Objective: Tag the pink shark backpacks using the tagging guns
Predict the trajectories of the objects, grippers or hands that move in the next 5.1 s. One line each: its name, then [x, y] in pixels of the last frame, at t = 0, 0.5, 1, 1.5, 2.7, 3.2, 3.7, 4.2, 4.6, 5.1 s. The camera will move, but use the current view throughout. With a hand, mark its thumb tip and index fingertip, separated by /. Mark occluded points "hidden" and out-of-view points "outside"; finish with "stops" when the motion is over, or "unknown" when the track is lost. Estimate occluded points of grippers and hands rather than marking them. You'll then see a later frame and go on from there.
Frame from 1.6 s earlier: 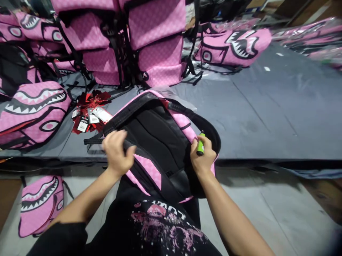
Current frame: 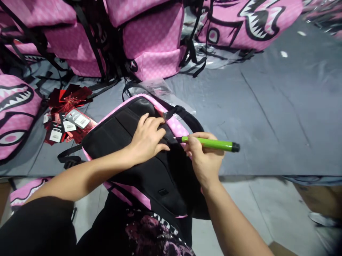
pink shark backpack with black back panel: [144, 156] [139, 147] [139, 149] [140, 148] [155, 197] [166, 188] [170, 183] [167, 178] [164, 175] [164, 175]
green marker pen: [209, 144] [197, 142] [195, 141] [197, 138] [220, 188] [186, 210] [198, 172] [185, 161] [181, 161] [181, 161]
left hand: [169, 147]/[162, 135] [165, 145]/[164, 143] [166, 144]/[163, 143] [165, 144]/[162, 142] [158, 187]/[144, 177] [161, 141]/[172, 122] [164, 146]/[185, 117] [166, 140]/[179, 119] [168, 139]/[181, 122] [168, 140]/[181, 122]
right hand: [189, 139]/[188, 138] [177, 136]/[179, 140] [178, 135]/[179, 140] [177, 134]/[178, 140] [185, 184]/[175, 158] [170, 189]/[166, 183] [182, 168]/[178, 159] [175, 165]/[173, 157] [176, 162]/[169, 157] [174, 160]/[170, 155]

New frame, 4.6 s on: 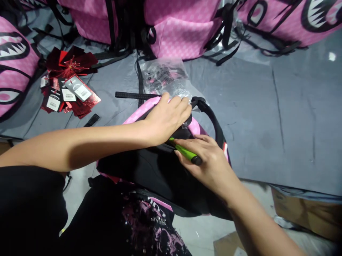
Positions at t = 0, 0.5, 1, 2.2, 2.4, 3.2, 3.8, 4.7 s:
pink shark backpack with black back panel: [163, 162] [163, 162] [163, 164] [167, 167] [170, 174] [180, 174] [174, 171] [169, 170]
green marker pen: [185, 151] [186, 152] [187, 154] [183, 150] [186, 154] [180, 151] [166, 141] [166, 141]
left hand: [175, 127]/[195, 110] [175, 128]/[195, 110] [174, 125]/[192, 108] [171, 129]/[192, 106] [151, 134]/[187, 103] [148, 122]/[184, 102] [147, 119]/[183, 100] [150, 119]/[181, 100]
right hand: [179, 152]/[174, 145] [178, 150]/[175, 144] [181, 151]/[174, 144] [176, 149]/[173, 141] [178, 152]/[174, 143] [175, 149]/[170, 140] [162, 141]/[159, 133] [162, 141]/[154, 131]

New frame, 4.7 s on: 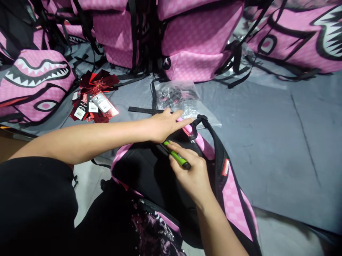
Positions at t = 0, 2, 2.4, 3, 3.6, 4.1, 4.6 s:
pink shark backpack with black back panel: [179, 185] hidden [168, 170] [164, 187] [159, 175] [155, 177] [162, 173]
green marker pen: [177, 155] hidden hidden [182, 155] [169, 141] [161, 141] [256, 172]

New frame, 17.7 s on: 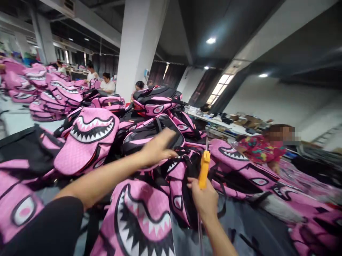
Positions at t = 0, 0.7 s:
yellow tagging gun: [204, 169] [180, 159]
left hand: [185, 170]/[187, 145] [152, 114]/[152, 111]
right hand: [191, 175]/[191, 170] [179, 167]/[184, 156]

